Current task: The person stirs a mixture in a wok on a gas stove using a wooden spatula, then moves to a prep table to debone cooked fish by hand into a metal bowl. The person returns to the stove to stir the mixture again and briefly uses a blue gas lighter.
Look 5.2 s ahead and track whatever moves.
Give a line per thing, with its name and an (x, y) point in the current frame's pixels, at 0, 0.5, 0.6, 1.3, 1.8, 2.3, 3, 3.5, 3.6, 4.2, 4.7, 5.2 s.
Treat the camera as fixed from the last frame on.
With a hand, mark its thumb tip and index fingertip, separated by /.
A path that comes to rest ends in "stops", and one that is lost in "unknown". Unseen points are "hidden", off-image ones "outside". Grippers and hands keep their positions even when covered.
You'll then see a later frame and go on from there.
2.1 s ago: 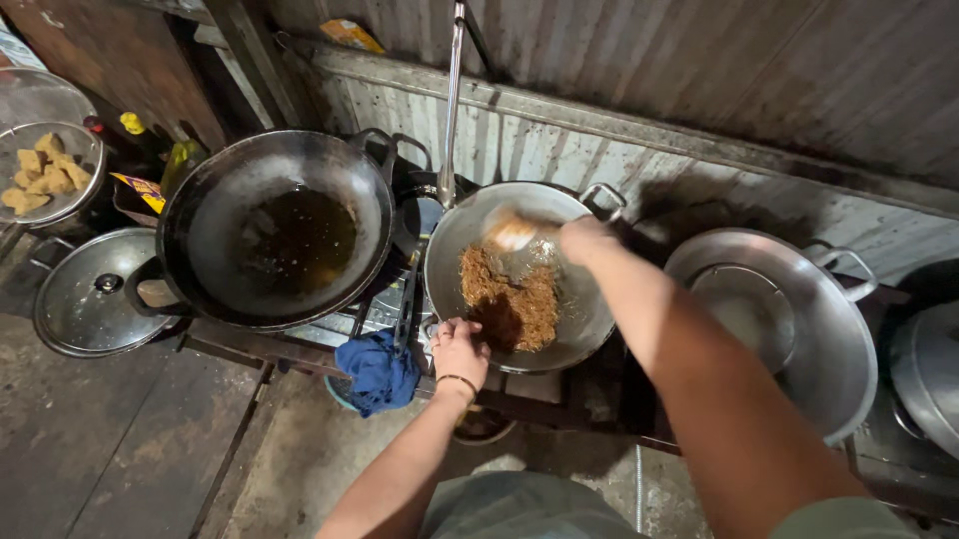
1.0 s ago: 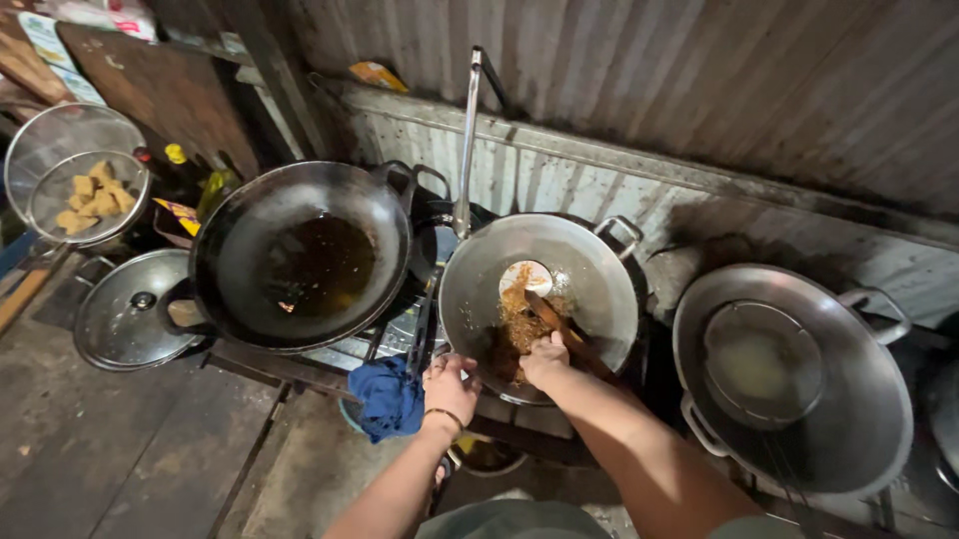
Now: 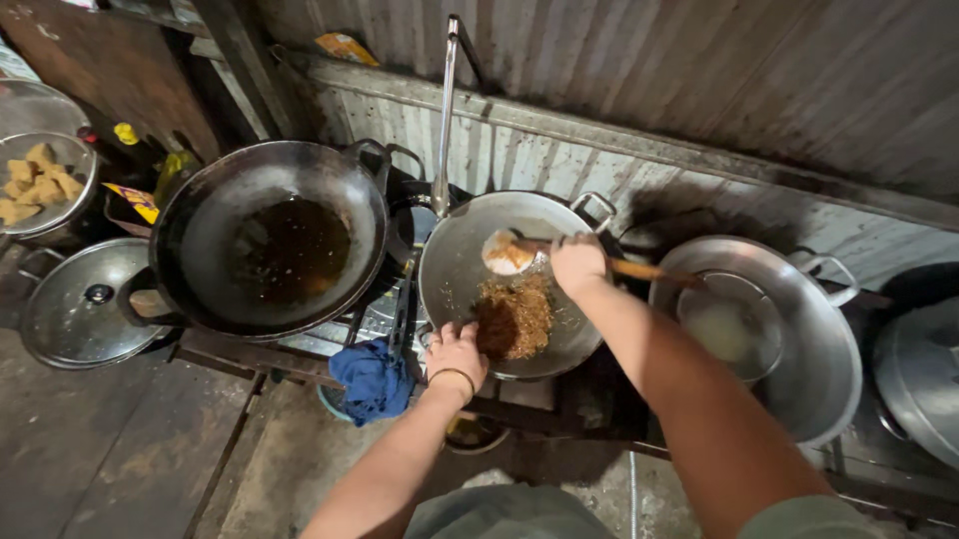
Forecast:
wooden-handled spatula: (596, 262) (609, 283) (616, 290) (648, 291) (607, 249) (597, 240) (556, 222) (574, 216) (592, 234) (580, 265) (644, 328) (626, 303)
brown fried mixture: (514, 316) (511, 305) (508, 288) (503, 277) (505, 283) (512, 287) (516, 288) (519, 288) (520, 289) (519, 290) (506, 304) (509, 275)
left hand: (482, 361)/(473, 323) (463, 343)/(456, 328) (468, 341)/(460, 324) (502, 367)/(497, 357) (491, 373)/(490, 352) (479, 362)/(480, 339) (480, 358)/(478, 339) (490, 365)/(489, 343) (490, 366)/(489, 344) (493, 366)/(489, 347) (496, 354)/(497, 347) (498, 354)/(499, 345)
right hand: (562, 255)/(562, 244) (577, 304)/(582, 299) (584, 294)/(586, 289) (629, 288)/(598, 265) (573, 233)/(564, 209) (568, 228)/(567, 224) (523, 232)/(524, 230) (550, 226)/(555, 219) (559, 246)/(567, 243) (568, 271)/(571, 264) (591, 309)/(575, 297) (580, 272)/(571, 258)

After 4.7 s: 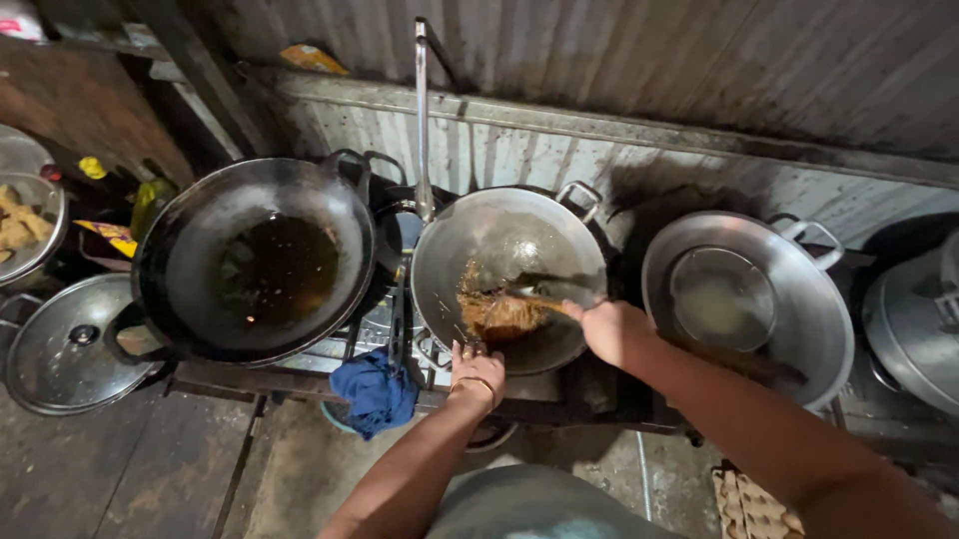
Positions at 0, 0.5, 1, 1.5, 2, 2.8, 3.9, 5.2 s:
wooden-handled spatula: (637, 331) (619, 309) (582, 328) (559, 373) hidden hidden (490, 407) (490, 407)
blue gas lighter: hidden hidden hidden hidden hidden hidden outside (304, 453)
brown fried mixture: (499, 314) (501, 286) (501, 305) (484, 331) stops
left hand: (492, 366)/(493, 359) (494, 366)/(494, 357) (497, 363)/(497, 350) (513, 333)/(516, 324) (592, 341)/(601, 311) unknown
right hand: (584, 317)/(568, 304) (570, 279)/(561, 266) (557, 309)/(549, 300) (554, 325)/(557, 312) unknown

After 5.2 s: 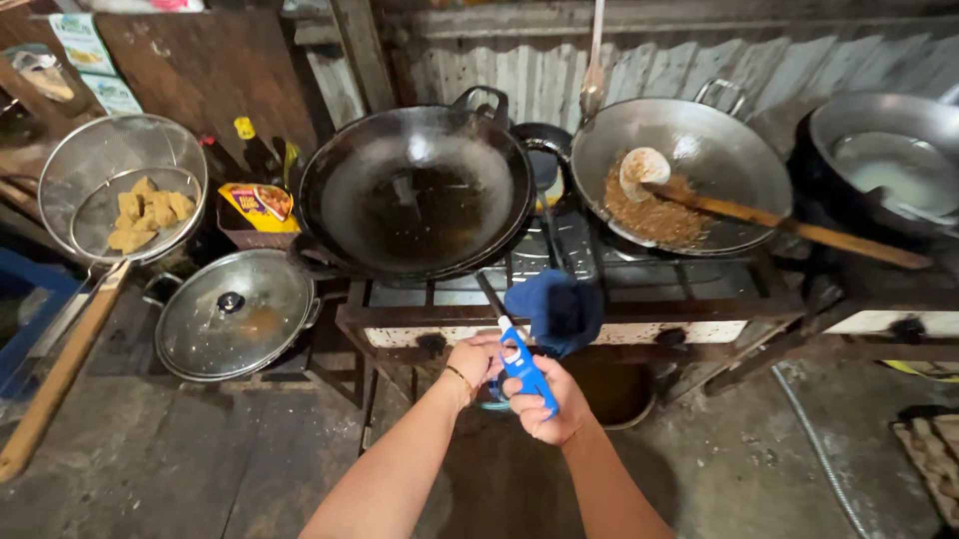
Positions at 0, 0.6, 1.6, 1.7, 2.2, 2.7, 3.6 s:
blue gas lighter: (517, 347) (498, 316) (471, 301) (470, 302) (476, 311) (605, 387) outside
black stove knob: (430, 344) (430, 341) (426, 351) (425, 350) (421, 351) (434, 388) hidden
left hand: (509, 350)/(511, 340) (429, 338)/(408, 350) (427, 350)/(417, 360) (426, 349)/(418, 361) (418, 346)/(415, 360) (535, 444)/(536, 446) unknown
right hand: (536, 357)/(512, 357) (512, 329)/(497, 328) (479, 304)/(478, 319) (478, 305)/(475, 316) (484, 313)/(482, 333) (659, 457)/(637, 450) unknown

